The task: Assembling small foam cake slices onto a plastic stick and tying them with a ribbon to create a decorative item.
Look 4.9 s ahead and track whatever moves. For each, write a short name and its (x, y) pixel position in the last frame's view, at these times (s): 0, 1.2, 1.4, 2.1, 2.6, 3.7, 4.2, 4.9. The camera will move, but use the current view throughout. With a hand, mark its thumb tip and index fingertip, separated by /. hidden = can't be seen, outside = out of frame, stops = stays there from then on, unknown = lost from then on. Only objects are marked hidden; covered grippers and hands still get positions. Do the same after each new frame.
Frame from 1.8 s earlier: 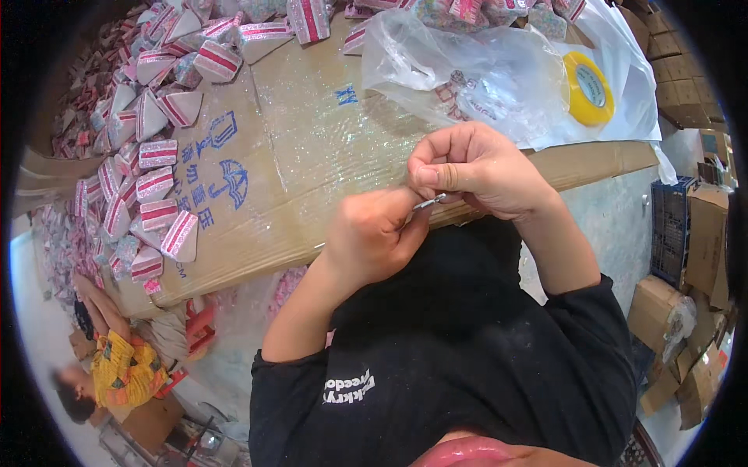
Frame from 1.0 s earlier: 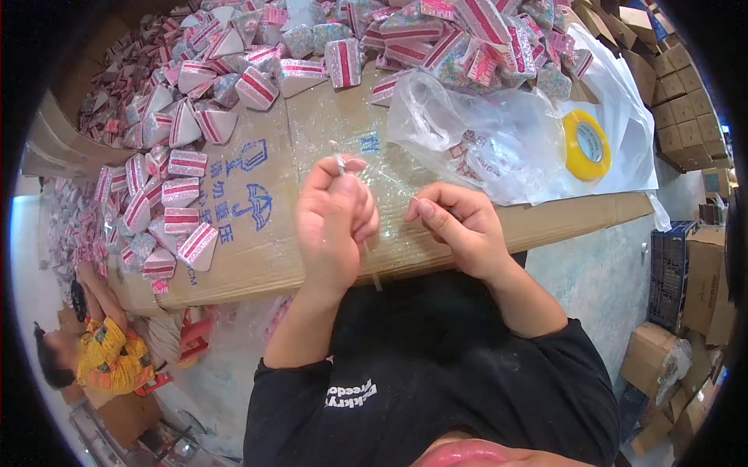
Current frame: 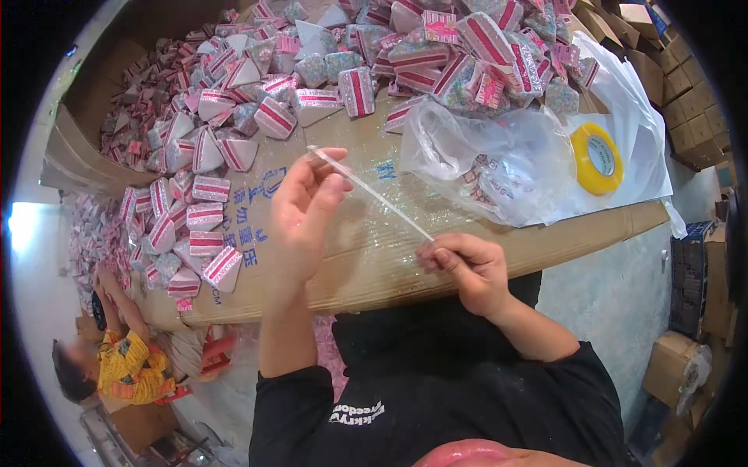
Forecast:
white plastic stick: (372, 194) (422, 188) (427, 197) (430, 202) (418, 190) (364, 194) (337, 233) (337, 239)
thin clear ribbon: (372, 194) (423, 185) (427, 197) (430, 202) (418, 190) (364, 194) (337, 233) (337, 239)
foam cake slice: (356, 91) (334, 117) (339, 115) (355, 110) (340, 134) (378, 225) (366, 247) (368, 248)
foam cake slice: (222, 269) (222, 269) (222, 269) (222, 269) (222, 269) (234, 261) (262, 219) (264, 217)
left hand: (334, 173)/(345, 155) (368, 138)/(314, 102) (368, 138)/(316, 98) (381, 137)/(336, 92) (370, 164)/(310, 124) (233, 276)/(212, 252) (240, 250)/(239, 207) (233, 248)/(246, 222)
right hand: (440, 254)/(428, 253) (466, 262)/(451, 262) (468, 272)/(453, 270) (468, 274)/(452, 274) (458, 268)/(442, 271) (429, 269)/(418, 271) (412, 290)/(403, 291) (411, 294)/(401, 296)

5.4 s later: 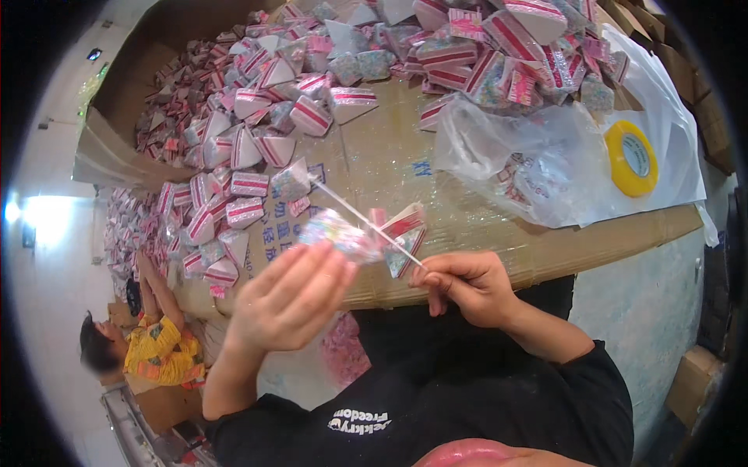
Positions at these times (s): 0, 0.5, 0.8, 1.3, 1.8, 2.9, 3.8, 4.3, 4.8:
white plastic stick: (365, 219) (396, 184) (403, 200) (390, 218) (393, 204) (405, 174) (380, 208) (365, 219) (371, 226)
thin clear ribbon: (365, 219) (396, 184) (403, 200) (390, 218) (393, 204) (405, 174) (380, 208) (365, 219) (371, 226)
foam cake slice: (403, 249) (434, 223) (429, 273) (429, 279) (423, 267) (459, 206) (439, 233) (442, 237) (450, 244)
foam cake slice: (339, 237) (443, 199) (422, 248) (425, 256) (431, 247) (448, 194) (408, 265) (409, 278) (422, 288)
foam cake slice: (290, 180) (290, 180) (291, 170) (277, 141) (302, 130) (377, 216) (401, 204) (391, 215) (390, 229)
foam cake slice: (276, 149) (276, 149) (276, 149) (276, 149) (276, 149) (276, 149) (273, 194) (289, 211) (267, 204)
left hand: (328, 286)/(346, 267) (297, 204)/(261, 189) (299, 170)/(272, 169) (244, 156)/(263, 150) (238, 160)/(275, 127) (302, 196)/(305, 192) (277, 221)/(263, 166) (278, 231)/(283, 188) (252, 226)/(265, 182)
right hand: (429, 278)/(417, 282) (455, 266)/(442, 270) (462, 278)/(450, 283) (453, 287)/(442, 289) (449, 275)/(438, 274) (459, 254)/(446, 254) (443, 272)/(432, 274) (429, 278)/(420, 281) (434, 288)/(424, 291)

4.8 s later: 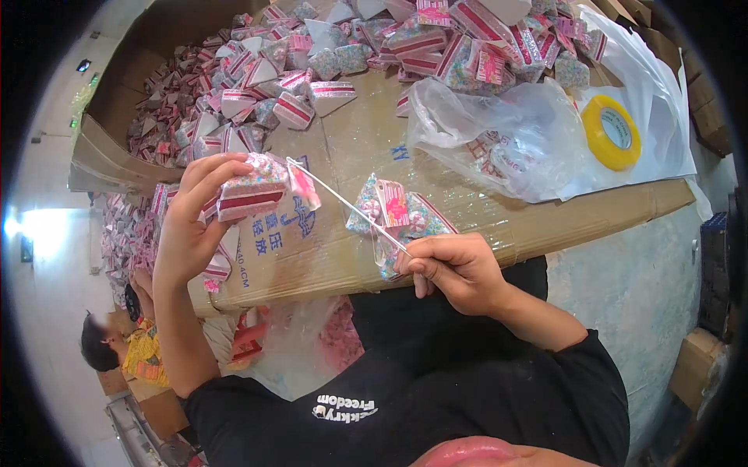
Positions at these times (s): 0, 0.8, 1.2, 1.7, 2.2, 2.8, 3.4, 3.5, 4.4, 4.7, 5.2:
white plastic stick: (349, 205) (353, 199) (353, 198) (356, 197) (361, 196) (374, 168) (363, 153) (370, 143) (346, 166) (354, 169) (366, 180)
thin clear ribbon: (349, 205) (353, 199) (353, 198) (356, 197) (361, 196) (374, 168) (363, 153) (370, 143) (346, 166) (354, 169) (366, 180)
foam cake slice: (428, 219) (433, 218) (432, 218) (433, 218) (431, 220) (443, 207) (437, 180) (438, 176) (401, 188) (431, 200) (440, 201)
foam cake slice: (394, 256) (401, 258) (399, 257) (396, 256) (400, 255) (408, 243) (413, 231) (415, 228) (378, 242) (384, 241) (395, 243)
foam cake slice: (368, 208) (376, 209) (378, 207) (378, 206) (381, 208) (401, 185) (389, 175) (389, 168) (379, 178) (403, 182) (393, 188)
foam cake slice: (250, 188) (247, 178) (252, 173) (274, 176) (279, 169) (359, 226) (365, 220) (367, 215) (345, 199) (362, 193) (373, 199)
foam cake slice: (293, 111) (293, 111) (293, 111) (293, 111) (293, 111) (293, 111) (293, 111) (293, 111) (234, 113) (256, 136) (267, 158)
left hand: (238, 212)/(248, 168) (222, 202)/(246, 156) (224, 202)/(251, 154) (233, 203)/(272, 163) (249, 193)/(283, 160) (327, 247)/(361, 221) (317, 217)/(317, 183) (296, 171)/(284, 145) (239, 118)/(237, 108) (263, 145)/(261, 126) (280, 167)/(272, 143)
right hand: (414, 263)/(404, 267) (416, 262)/(409, 266) (418, 260)/(408, 264) (420, 264)/(410, 268) (424, 262)/(414, 268) (431, 246)/(420, 247) (441, 221)/(430, 226) (446, 210)/(435, 216) (404, 228)/(395, 233) (413, 232)/(402, 233) (429, 240)/(417, 243)

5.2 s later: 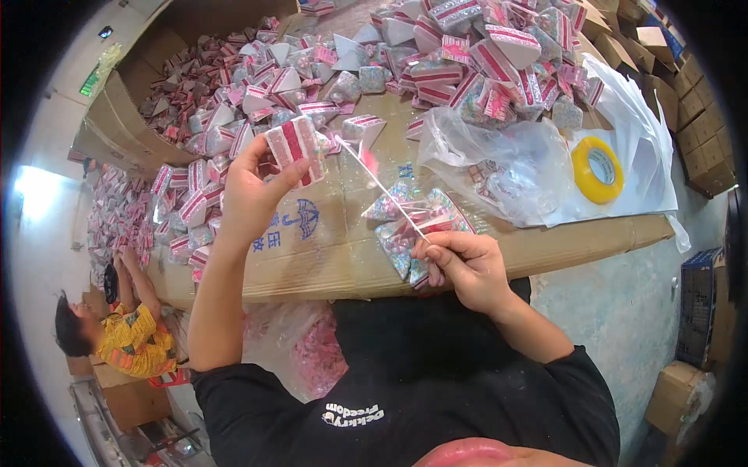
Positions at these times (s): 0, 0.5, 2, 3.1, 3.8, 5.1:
white plastic stick: (381, 188) (393, 185) (393, 161) (434, 163) (412, 180) (382, 171)
thin clear ribbon: (381, 188) (390, 188) (393, 163) (435, 165) (404, 186) (381, 175)
foam cake slice: (444, 215) (445, 214) (461, 205) (498, 200) (487, 203) (465, 196)
foam cake slice: (400, 249) (413, 256) (412, 237) (481, 251) (445, 252) (421, 242)
foam cake slice: (404, 198) (418, 208) (416, 180) (452, 238) (446, 212) (424, 195)
foam cake slice: (385, 207) (389, 215) (407, 193) (436, 186) (435, 186) (385, 170)
foam cake slice: (296, 152) (300, 135) (370, 201) (408, 224) (401, 213) (404, 184)
foam cake slice: (319, 114) (319, 114) (319, 114) (319, 114) (374, 167) (373, 210)
left hand: (306, 163)/(299, 140) (309, 146)/(302, 125) (305, 178)/(304, 169) (313, 156)/(314, 144) (284, 127)/(288, 115) (335, 141)/(330, 136)
right hand: (431, 249)/(419, 251) (438, 251)/(426, 256) (434, 237)/(422, 239) (505, 225)/(494, 228) (464, 243)/(456, 244) (434, 233)/(428, 226)

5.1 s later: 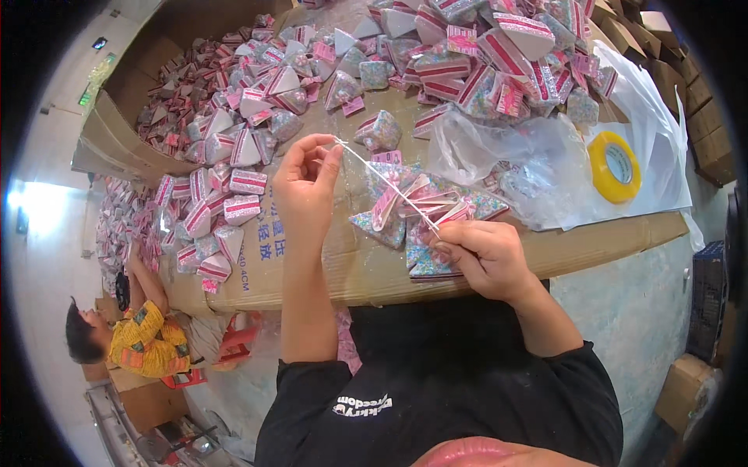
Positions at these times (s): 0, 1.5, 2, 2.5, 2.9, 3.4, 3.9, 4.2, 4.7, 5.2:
white plastic stick: (387, 183) (410, 191) (403, 195) (423, 199) (330, 203) (277, 196) stops
thin clear ribbon: (387, 183) (410, 192) (403, 199) (428, 200) (433, 210) (382, 207) (431, 198) (434, 209) (432, 203) (416, 219)
foam cake slice: (431, 253) (435, 251) (433, 258) (437, 260) (431, 267) (430, 268) (436, 271) (440, 271) stops
foam cake slice: (380, 222) (394, 215) (390, 227) (384, 222) (376, 228) (382, 232) (404, 182) (412, 182) stops
left hand: (337, 148)/(331, 143) (381, 176)/(374, 176) (393, 179)/(389, 174) (372, 182)/(371, 170) (289, 226)/(285, 223) (387, 227)/(381, 198) (427, 206)/(432, 210) (422, 213)/(427, 220) (420, 212)/(423, 214) (418, 209)/(422, 209)
right hand: (445, 244)/(438, 237) (449, 224)/(440, 214) (421, 204)/(411, 198) (454, 198)/(445, 200) (457, 213)/(452, 212) (404, 210)/(393, 204) (454, 196)/(450, 189) (457, 202)/(460, 195) (471, 194)/(474, 185) (445, 235)/(448, 216)

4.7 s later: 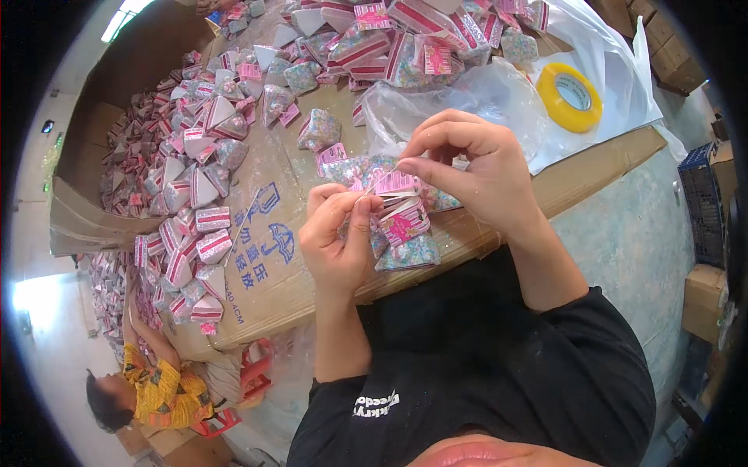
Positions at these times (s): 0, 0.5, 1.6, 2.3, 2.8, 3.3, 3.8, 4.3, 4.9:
thin clear ribbon: (376, 187) (366, 208) (383, 189) (380, 197) (372, 191) (385, 197) (376, 192) (380, 194) (364, 170)
foam cake slice: (409, 251) (407, 249) (408, 251) (403, 255) (389, 265) (396, 260) (400, 260) (399, 256) (382, 260)
foam cake slice: (351, 172) (352, 170) (352, 172) (340, 175) (320, 183) (331, 178) (337, 176) (334, 177) (313, 185)
left hand: (369, 199)/(374, 201) (365, 198)/(371, 196) (381, 197)/(379, 192) (369, 209)/(367, 191) (373, 198)/(371, 183) (373, 203)/(377, 197) (375, 203)/(372, 195) (377, 210)/(373, 197) (366, 191)/(374, 177)
right hand: (413, 165)/(413, 156) (400, 216)/(396, 195) (405, 190)/(404, 179) (397, 183)/(402, 169) (377, 183)/(374, 171) (401, 188)/(385, 163) (385, 192)/(377, 182) (384, 189)/(383, 186) (361, 123)/(351, 131)

